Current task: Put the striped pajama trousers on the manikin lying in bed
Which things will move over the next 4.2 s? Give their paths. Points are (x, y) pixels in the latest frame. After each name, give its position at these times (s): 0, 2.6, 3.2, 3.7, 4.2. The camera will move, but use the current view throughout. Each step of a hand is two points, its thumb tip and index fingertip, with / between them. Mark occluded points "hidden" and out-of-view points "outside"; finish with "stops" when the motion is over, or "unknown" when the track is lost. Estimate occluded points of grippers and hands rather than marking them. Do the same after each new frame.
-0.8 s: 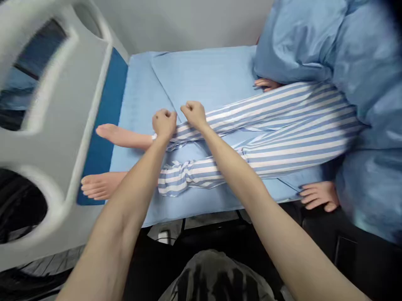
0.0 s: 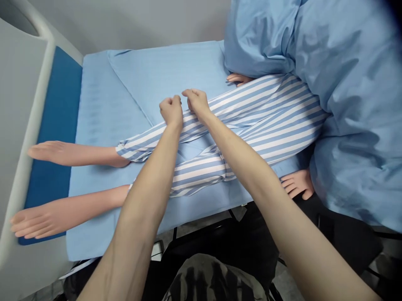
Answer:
left hand: (176, 91)/(175, 100) (146, 121)/(141, 127) (147, 112)/(141, 119) (160, 110)/(156, 119) unknown
right hand: (181, 86)/(190, 97) (199, 72)/(210, 83) (153, 105)/(163, 111) (167, 91)/(176, 99) (180, 89)/(191, 98)

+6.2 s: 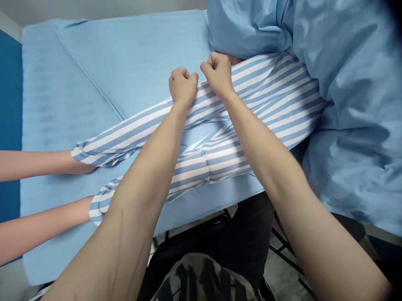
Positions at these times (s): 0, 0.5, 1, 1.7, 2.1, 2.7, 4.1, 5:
blue and white striped pajama trousers: (239, 121) (239, 121) (223, 138) (222, 144) stops
left hand: (196, 74)/(188, 82) (196, 79)/(190, 85) (115, 136)/(107, 147) (101, 188)/(103, 194) (104, 171)/(100, 185) (125, 169)/(123, 181) (199, 142)/(199, 159) (200, 146)/(198, 162)

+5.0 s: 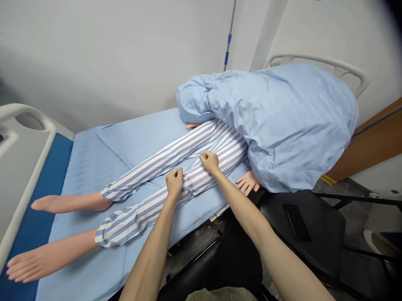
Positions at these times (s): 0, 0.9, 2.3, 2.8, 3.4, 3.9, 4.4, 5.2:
left hand: (181, 169)/(181, 179) (206, 155)/(206, 162) (114, 204)/(112, 216) (115, 195)/(117, 202) (130, 188)/(133, 197) (162, 177)/(162, 187) (190, 163)/(190, 172) (207, 159)/(206, 164)
right hand: (203, 157)/(207, 160) (211, 150)/(216, 154) (127, 196)/(136, 198) (128, 191)/(136, 195) (170, 178)/(177, 181) (186, 161)/(194, 165) (196, 155)/(203, 162) (217, 142)/(224, 149)

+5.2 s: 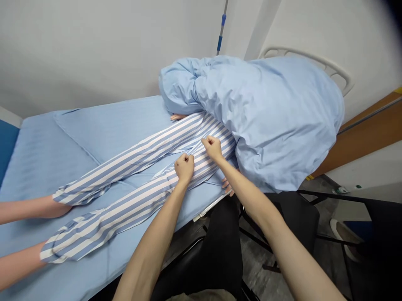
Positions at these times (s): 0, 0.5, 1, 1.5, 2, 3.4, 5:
blue and white striped pajama trousers: (176, 155) (176, 155) (176, 155) (176, 161) (167, 168) (169, 163) (150, 169)
manikin's right leg: (50, 206) (50, 206) (50, 206) (50, 206) (50, 206) (50, 206) (65, 192)
left hand: (190, 157)/(189, 164) (200, 149)/(197, 156) (201, 153)/(198, 158) (167, 202)/(163, 212) (51, 239)/(49, 243) (56, 206)/(60, 207) (33, 220)/(52, 206)
right hand: (202, 139)/(209, 147) (208, 141)/(214, 147) (218, 134)/(222, 139) (216, 140)/(220, 144) (194, 145)/(201, 150) (97, 202)/(99, 202) (33, 221)/(40, 199)

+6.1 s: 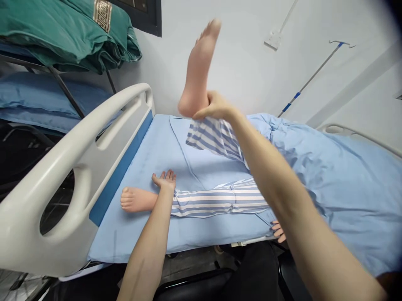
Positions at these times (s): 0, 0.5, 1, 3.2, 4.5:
blue and white striped pajama trousers: (242, 176) (235, 181) (236, 177) (238, 178) (238, 173)
manikin's right leg: (206, 112) (172, 173) (174, 159) (175, 156) (197, 114)
right hand: (193, 117)/(192, 104) (165, 180)/(167, 170) (166, 170)/(168, 158) (168, 166)/(169, 154) (186, 125)/(187, 113)

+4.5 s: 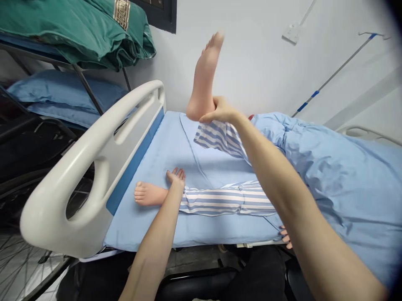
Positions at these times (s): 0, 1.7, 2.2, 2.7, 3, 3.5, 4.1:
blue and white striped pajama trousers: (248, 174) (252, 183) stops
manikin's right leg: (210, 112) (180, 167) stops
left hand: (168, 172)/(178, 168) (172, 169)/(178, 166) (154, 212)/(156, 209) (159, 210)/(158, 209) (161, 208)/(160, 208) (162, 210)/(160, 208) (165, 214)/(161, 208)
right hand: (199, 122)/(200, 111) (180, 205)/(182, 187) (181, 208)/(183, 193) (166, 210)/(169, 192) (164, 210)/(169, 191) (166, 209)/(167, 193) (155, 211)/(161, 190)

